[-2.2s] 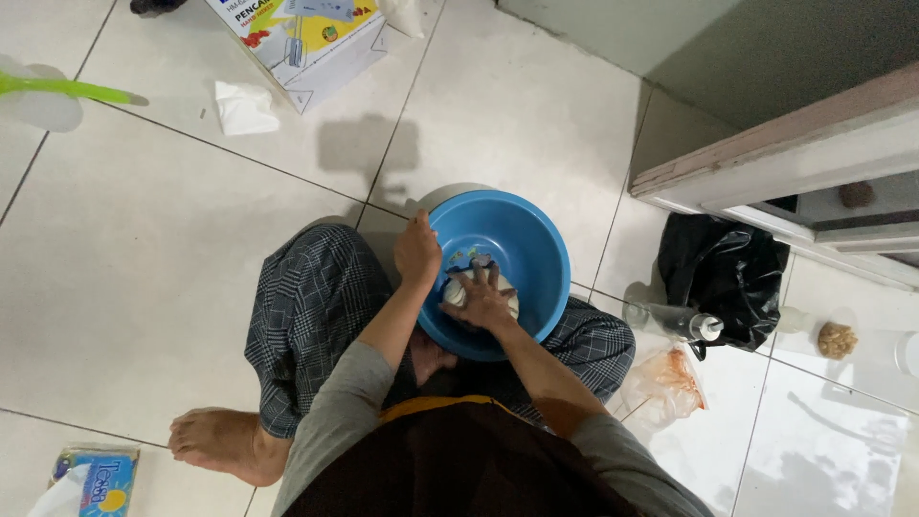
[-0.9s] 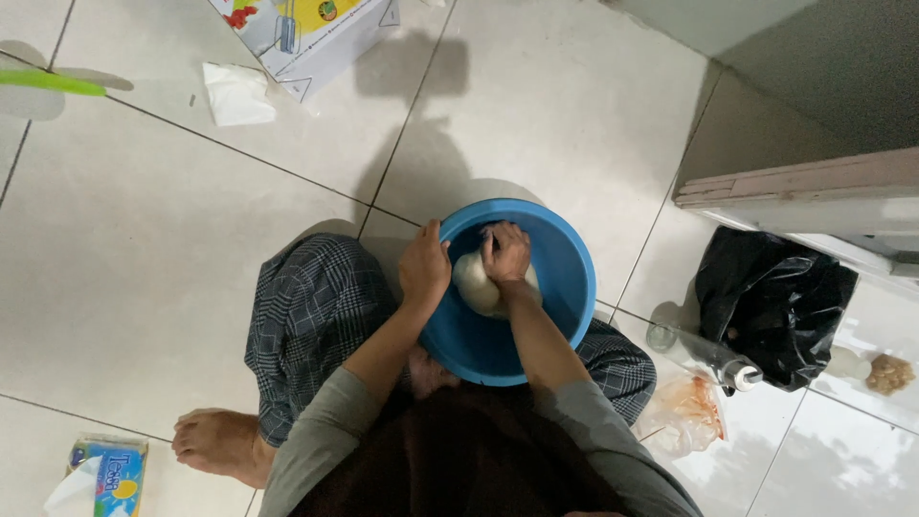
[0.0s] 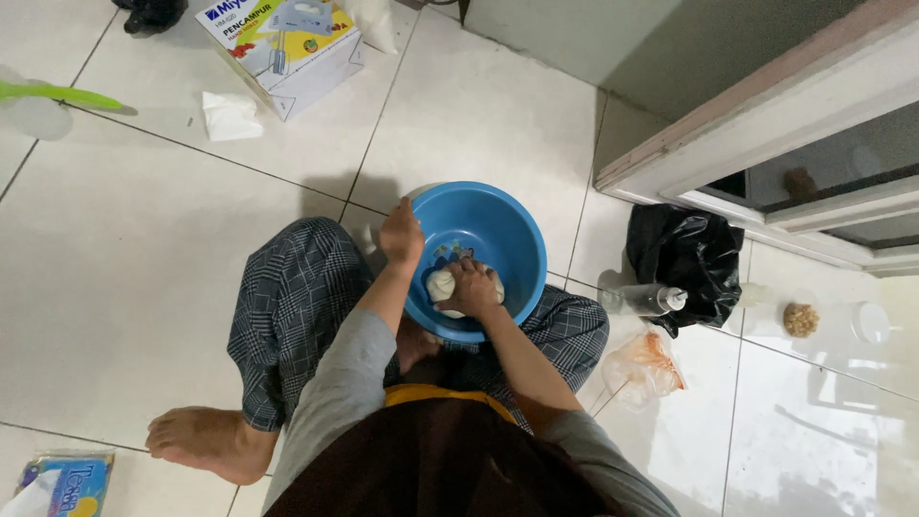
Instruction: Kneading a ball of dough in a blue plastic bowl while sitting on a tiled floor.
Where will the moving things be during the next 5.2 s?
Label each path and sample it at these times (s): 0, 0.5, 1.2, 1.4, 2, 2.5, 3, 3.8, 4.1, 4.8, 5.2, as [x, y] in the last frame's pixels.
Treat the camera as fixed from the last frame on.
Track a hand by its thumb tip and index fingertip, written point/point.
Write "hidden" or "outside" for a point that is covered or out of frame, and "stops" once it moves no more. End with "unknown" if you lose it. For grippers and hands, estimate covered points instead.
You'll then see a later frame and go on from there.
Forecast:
ball of white dough: [462, 290] [472, 269] [463, 275] [458, 277] [463, 275] [466, 264] [470, 269] [464, 288] [459, 291] [453, 271] [449, 276]
left hand: [416, 218]/[406, 200] [405, 218]/[399, 201] [405, 224]/[395, 203] [408, 225]/[397, 204] [414, 226]/[401, 213] [416, 230]/[404, 219] [417, 230]/[407, 218] [412, 220]/[400, 201] [409, 215]/[400, 198] [410, 220]/[400, 202] [411, 226]/[399, 207]
right hand: [434, 308]/[449, 271] [479, 264]/[498, 260] [447, 257]/[477, 219] [426, 279]/[444, 256] [435, 257]/[442, 239] [444, 225]/[449, 229] [447, 232]/[455, 231] [444, 309]/[456, 268] [450, 306]/[458, 298] [462, 281]/[468, 258] [425, 267]/[436, 253]

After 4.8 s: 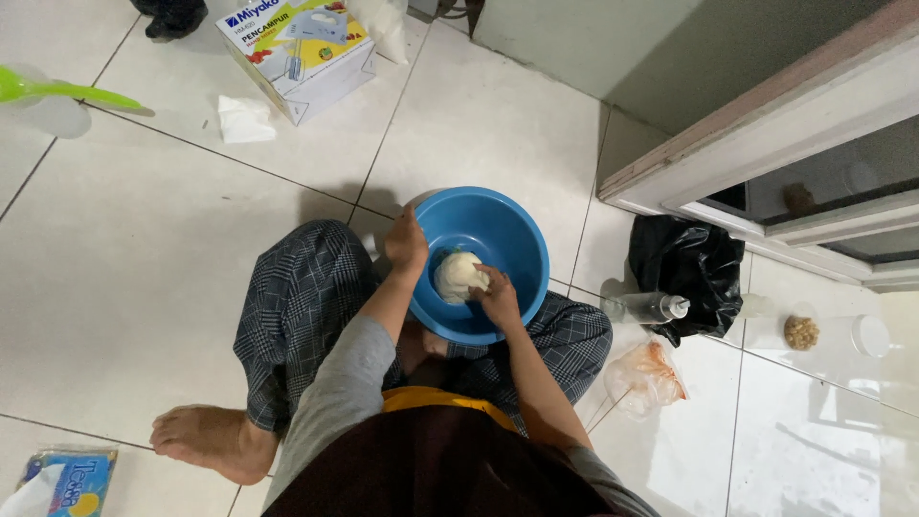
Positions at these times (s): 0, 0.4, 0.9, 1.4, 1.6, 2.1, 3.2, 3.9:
ball of white dough: [459, 277] [456, 282] [467, 299] [470, 289] [469, 281] [470, 272] [470, 296] [465, 267]
left hand: [419, 227]/[409, 209] [420, 233]/[408, 214] [424, 229]/[414, 214] [430, 234]/[420, 224] [431, 236]/[421, 226] [429, 237]/[421, 227] [426, 225]/[416, 201] [427, 227]/[417, 205]
right hand: [468, 288]/[475, 265] [432, 273]/[444, 260] [439, 319]/[454, 299] [437, 287]/[450, 271] [442, 274]/[452, 259] [443, 247]/[457, 245] [451, 298]/[470, 284] [480, 259]/[489, 266]

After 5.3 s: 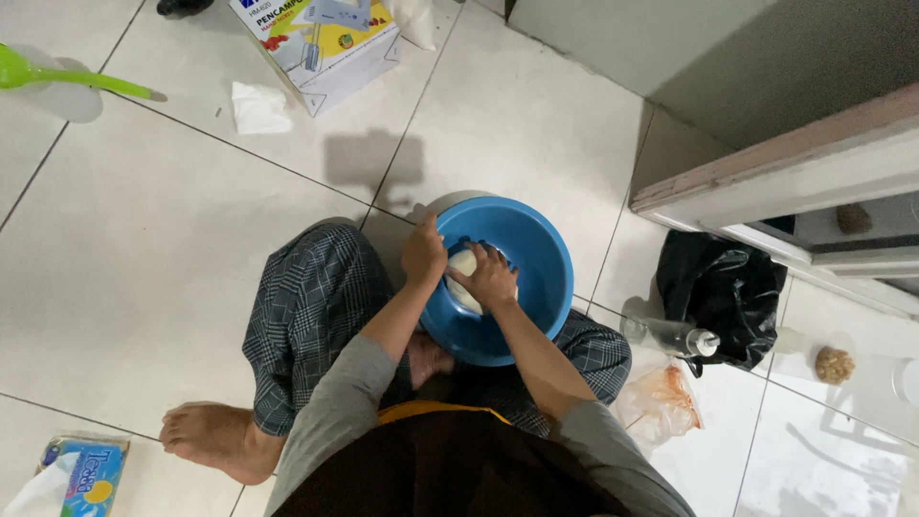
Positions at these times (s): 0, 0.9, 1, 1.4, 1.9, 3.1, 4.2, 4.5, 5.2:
ball of white dough: [475, 280] [486, 276] [487, 276] [478, 292] [490, 322] [472, 302] [483, 286] [485, 284] [487, 294]
left hand: [439, 234]/[431, 215] [444, 239]/[434, 222] [445, 236]/[434, 217] [439, 228]/[431, 209] [436, 233]/[425, 212] [438, 241]/[429, 225] [442, 250]/[435, 236] [444, 250]/[436, 236] [445, 243]/[432, 220]
right hand: [447, 270]/[468, 243] [459, 244]/[482, 240] [462, 247]/[484, 242] [487, 278]/[498, 272] [506, 317]/[521, 312] [442, 292]/[461, 276] [455, 258]/[473, 254] [461, 254]/[477, 251] [467, 279]/[479, 263]

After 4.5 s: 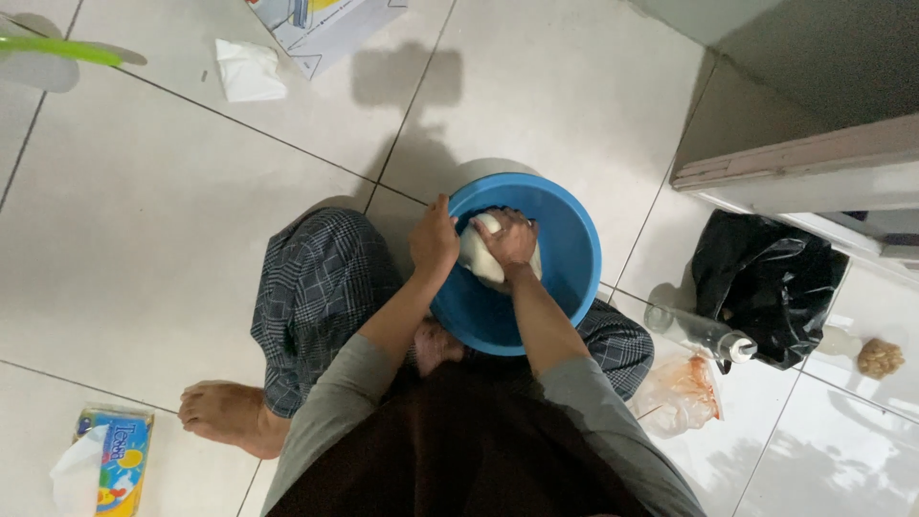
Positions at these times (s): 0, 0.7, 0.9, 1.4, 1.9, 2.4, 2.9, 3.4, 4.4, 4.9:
ball of white dough: [495, 251] [497, 261] [490, 270] [492, 291] [495, 247] [487, 258] [472, 274] [475, 261] [487, 248] [493, 246]
left hand: [452, 218]/[443, 201] [452, 208]/[439, 182] [449, 203]/[434, 176] [447, 204]/[434, 178] [447, 204]/[437, 180] [446, 207]/[434, 182] [448, 209]/[435, 185] [449, 209]/[439, 192] [450, 212]/[442, 197] [454, 209]/[444, 188]
right hand: [470, 219]/[488, 215] [476, 246]/[490, 227] [469, 286]/[488, 247] [495, 294]/[508, 279] [501, 262]/[517, 251] [486, 289]/[519, 235] [438, 297]/[453, 261] [451, 261]/[468, 226] [469, 209]/[480, 209] [480, 200]/[488, 206]

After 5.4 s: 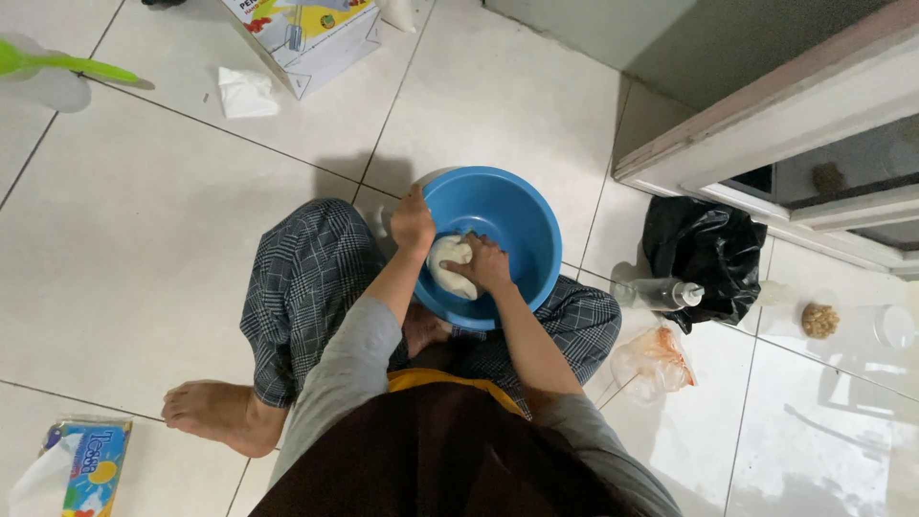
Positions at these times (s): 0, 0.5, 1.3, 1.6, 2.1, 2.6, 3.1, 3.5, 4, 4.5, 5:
ball of white dough: [457, 267] [474, 261] [463, 242] [464, 253] [458, 273] [454, 269] [458, 263] [464, 251] [468, 250] [466, 270] [458, 284]
left hand: [427, 210]/[414, 187] [419, 207]/[412, 186] [422, 210]/[414, 190] [421, 211]/[415, 189] [422, 211]/[416, 190] [427, 214]/[417, 194] [427, 213]/[419, 200] [430, 211]/[422, 198] [431, 212]/[423, 198] [425, 219]/[413, 196] [417, 220]/[396, 196]
right hand: [441, 264]/[467, 241] [484, 254]/[502, 255] [470, 259]/[484, 272] [469, 225]/[485, 209] [447, 290]/[449, 276] [425, 269]/[444, 249] [434, 241]/[452, 233] [440, 215]/[457, 216] [452, 213]/[468, 217] [449, 248]/[451, 220] [452, 294]/[456, 268]

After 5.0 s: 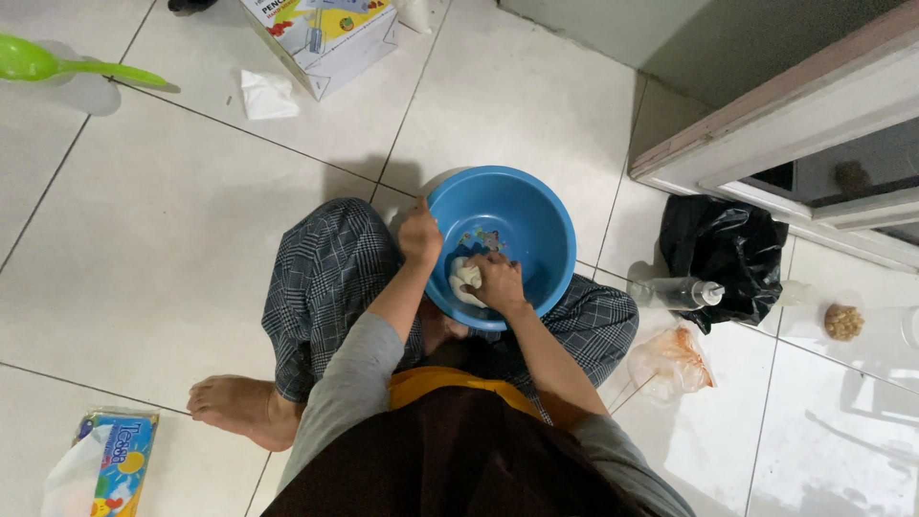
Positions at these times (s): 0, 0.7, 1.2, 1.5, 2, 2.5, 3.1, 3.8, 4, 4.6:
ball of white dough: [472, 280] [492, 245] [487, 251] [485, 260] [487, 259] [495, 228] [496, 239] [496, 228] [490, 243] [482, 243]
left hand: [433, 216]/[412, 194] [434, 214]/[420, 193] [442, 213]/[427, 194] [456, 200]/[433, 196] [449, 211]/[434, 200] [447, 212]/[432, 198] [443, 213]/[425, 197] [437, 218]/[428, 201] stops
right hand: [466, 290]/[470, 264] [503, 255]/[522, 250] [468, 229]/[482, 236] [460, 284]/[468, 258] [460, 254]/[473, 237] [469, 196]/[484, 198] [475, 214]/[486, 213] [511, 232]/[530, 235] [499, 261]/[519, 260] [450, 252]/[471, 228]

